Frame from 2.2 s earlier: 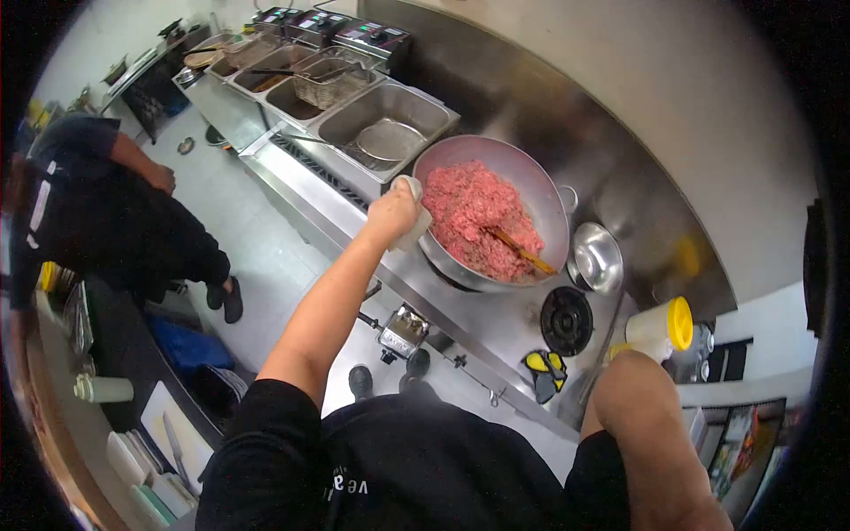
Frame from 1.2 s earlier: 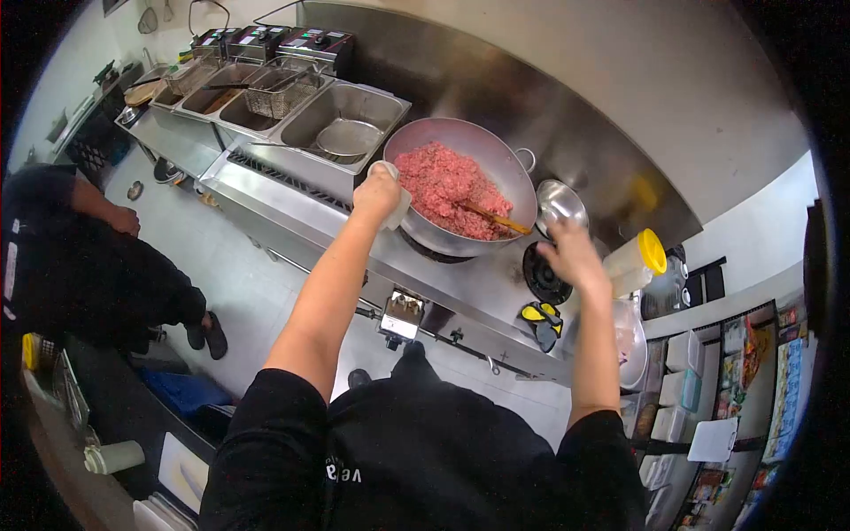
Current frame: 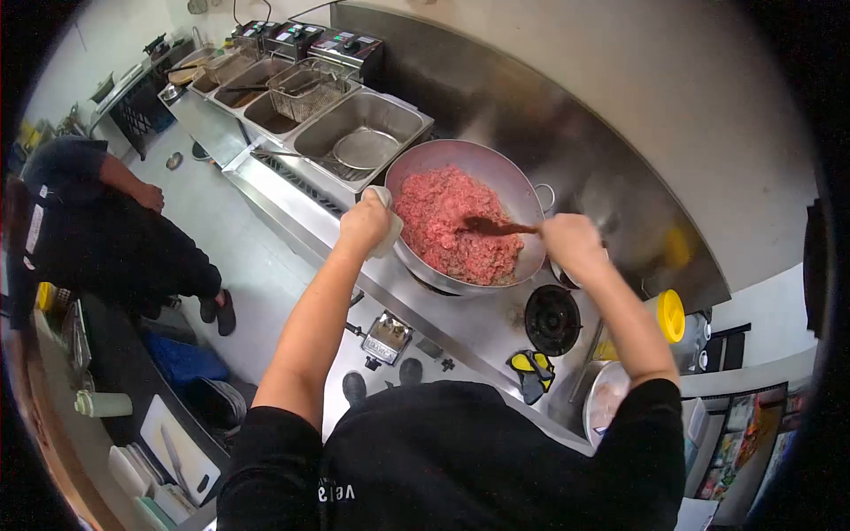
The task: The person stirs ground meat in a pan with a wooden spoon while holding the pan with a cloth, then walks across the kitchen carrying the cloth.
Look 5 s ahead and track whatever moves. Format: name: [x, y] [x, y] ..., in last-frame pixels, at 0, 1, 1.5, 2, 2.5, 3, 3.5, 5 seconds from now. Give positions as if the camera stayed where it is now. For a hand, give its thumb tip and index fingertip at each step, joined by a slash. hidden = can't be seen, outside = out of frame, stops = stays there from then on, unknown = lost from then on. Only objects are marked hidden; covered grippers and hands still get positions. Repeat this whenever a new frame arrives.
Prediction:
wooden spoon: [511, 228] [491, 243] [492, 251] [504, 207] [532, 213] [486, 238] [484, 219] [495, 247]
right hand: [550, 231]/[551, 232] [504, 241]/[506, 242] [490, 251]/[497, 253] [512, 208]/[518, 207] [544, 207]/[552, 204] [506, 250]/[508, 251] [495, 213]/[502, 212] [479, 231]/[489, 247]

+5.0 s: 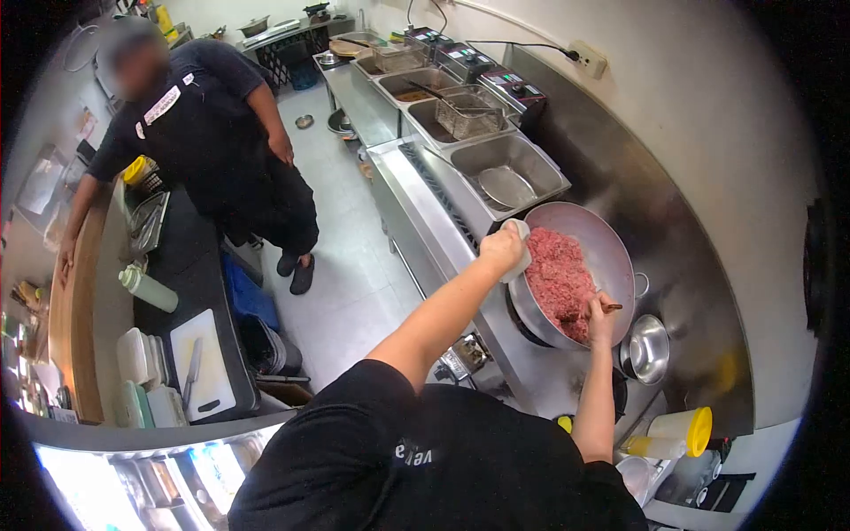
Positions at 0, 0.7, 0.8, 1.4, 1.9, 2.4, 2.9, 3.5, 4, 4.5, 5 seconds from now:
wooden spoon: [594, 311] [580, 313] [580, 314] [576, 320] [583, 315] [586, 332] [583, 326] [598, 317] [549, 249] [573, 221] [603, 248]
off-white cloth: [521, 252] [521, 253] [521, 253] [519, 255] [546, 183] [644, 179] [504, 245] [515, 255] [521, 255] stops
left hand: [525, 235]/[507, 227] [523, 237]/[508, 230] [523, 237]/[508, 229] [526, 237]/[508, 228] [566, 222]/[564, 214] [644, 222]/[648, 218] [515, 214]/[502, 220] [523, 237]/[510, 228] stops
right hand: [590, 291]/[592, 307] [572, 294]/[579, 308] [572, 295]/[579, 310] [568, 301]/[573, 316] [577, 297]/[577, 305] [581, 310]/[579, 321] [580, 307]/[583, 321] [606, 292]/[609, 308] [556, 239]/[563, 249] [569, 205]/[575, 215] [606, 222]/[612, 234]

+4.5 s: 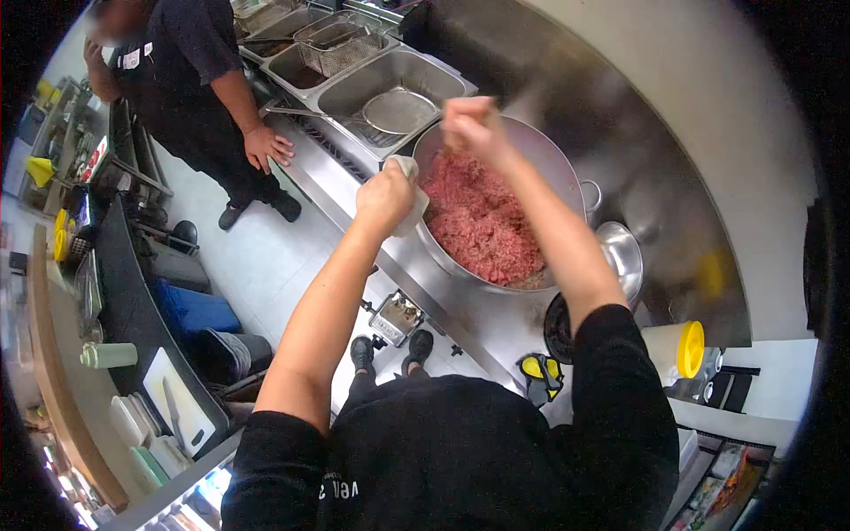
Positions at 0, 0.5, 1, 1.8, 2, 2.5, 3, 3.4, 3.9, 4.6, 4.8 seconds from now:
wooden spoon: [458, 146] [518, 171] [519, 190] [531, 244] [528, 237] [503, 244] [535, 251] [500, 211] [504, 246] [529, 281] [529, 281]
off-white cloth: [412, 198] [412, 196] [412, 197] [412, 200] [410, 200] [407, 206] [405, 203] [405, 204] [406, 203] [298, 376] [324, 418]
left hand: [412, 170]/[391, 170] [411, 171]/[390, 171] [410, 172]/[391, 171] [409, 172]/[392, 170] [412, 171]/[392, 169] [409, 176]/[397, 163] [415, 174]/[400, 164] [419, 171]/[403, 160] [417, 169]/[397, 161] [288, 343]/[312, 354] [320, 391]/[333, 401]
right hand: [448, 125]/[461, 137] [515, 135]/[527, 149] [531, 158]/[537, 172] [532, 224]/[532, 239] [519, 226]/[518, 235] [510, 260]/[512, 256] [563, 269]/[566, 268] [529, 231]/[523, 218] [531, 268]/[535, 271] [567, 383]/[573, 360] [516, 427]/[523, 430]

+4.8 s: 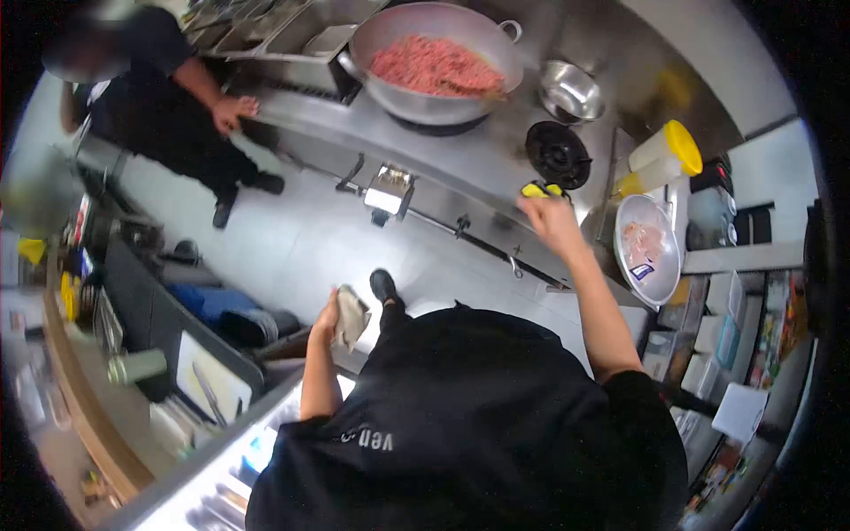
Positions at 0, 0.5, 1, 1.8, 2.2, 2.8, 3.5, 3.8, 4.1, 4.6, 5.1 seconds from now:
wooden spoon: [483, 94] [483, 94] [483, 94] [483, 94] [483, 94] [468, 89] [483, 33] [454, 60] [474, 55] [464, 58] [438, 72]
off-white cloth: [349, 317] [413, 329] [393, 364] [361, 318] [312, 257] [274, 128] [354, 63] stops
left hand: [335, 285]/[354, 298] [422, 308]/[407, 316] [399, 340]/[400, 356] [327, 302]/[355, 295] [281, 250]/[293, 231] [252, 112]/[266, 101] [357, 41]/[337, 43] stops
right hand: [527, 200]/[538, 210] [576, 321]/[576, 326] [574, 297]/[573, 300] [556, 299]/[560, 301] [527, 259]/[530, 255] [485, 87]/[489, 89] [501, 18]/[506, 22] [465, 47]/[469, 51] [493, 29]/[500, 32] [466, 40]/[476, 42] [447, 65]/[450, 67]

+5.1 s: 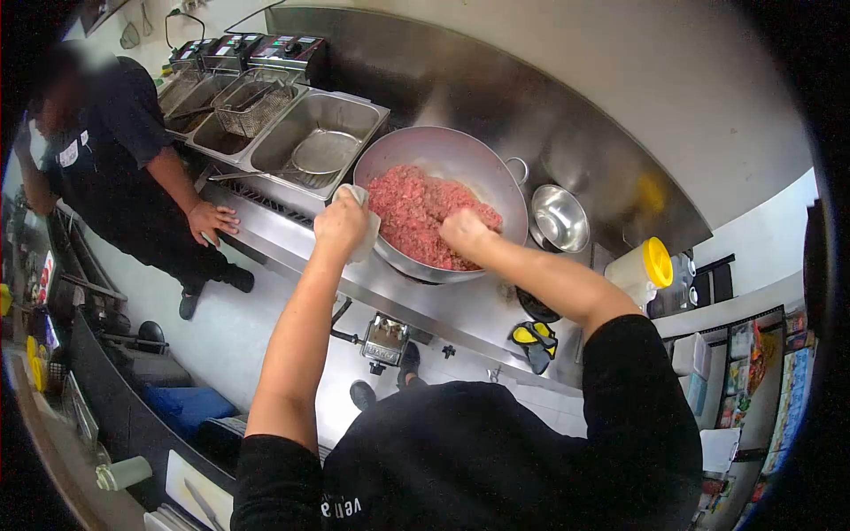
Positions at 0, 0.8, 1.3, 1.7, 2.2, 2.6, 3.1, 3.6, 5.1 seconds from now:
wooden spoon: [444, 222] [443, 161] [472, 181] [412, 153] [470, 215] [466, 225] [468, 189] [433, 202] [433, 188]
right hand: [463, 232]/[465, 232] [428, 107]/[443, 129] [452, 155]/[471, 168] [396, 121]/[404, 132] [464, 209]/[465, 215] [480, 236]/[484, 239] [495, 202]/[493, 200] [458, 218]/[458, 219] [470, 196]/[468, 195]

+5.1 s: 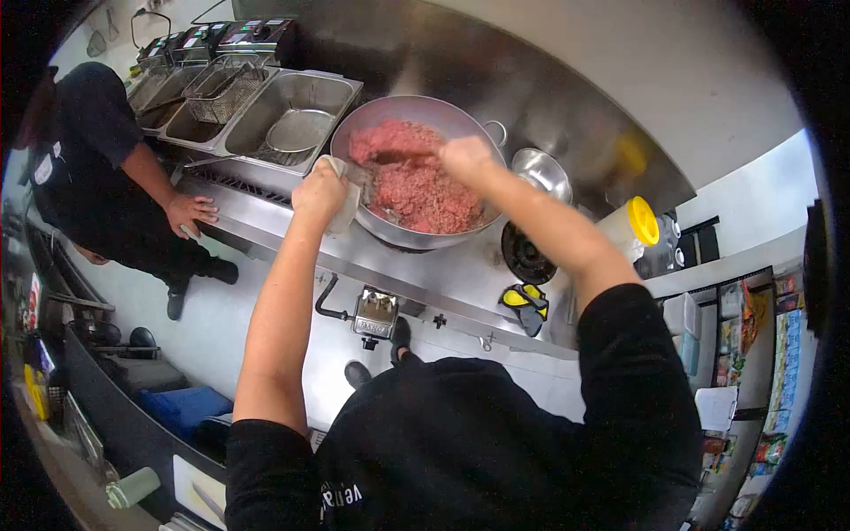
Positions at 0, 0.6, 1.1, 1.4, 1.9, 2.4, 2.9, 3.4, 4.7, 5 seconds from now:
wooden spoon: [412, 155] [459, 175] [423, 172] [425, 158] [478, 117] [467, 173] [485, 210] [470, 219] [474, 141] [484, 167]
right hand: [450, 159]/[448, 157] [514, 173]/[516, 177] [451, 172]/[449, 170] [441, 139]/[445, 132] [477, 71]/[481, 89] [484, 132]/[493, 149] [510, 209]/[501, 201] [496, 237]/[485, 217] [498, 136]/[498, 136] [507, 162]/[511, 164]

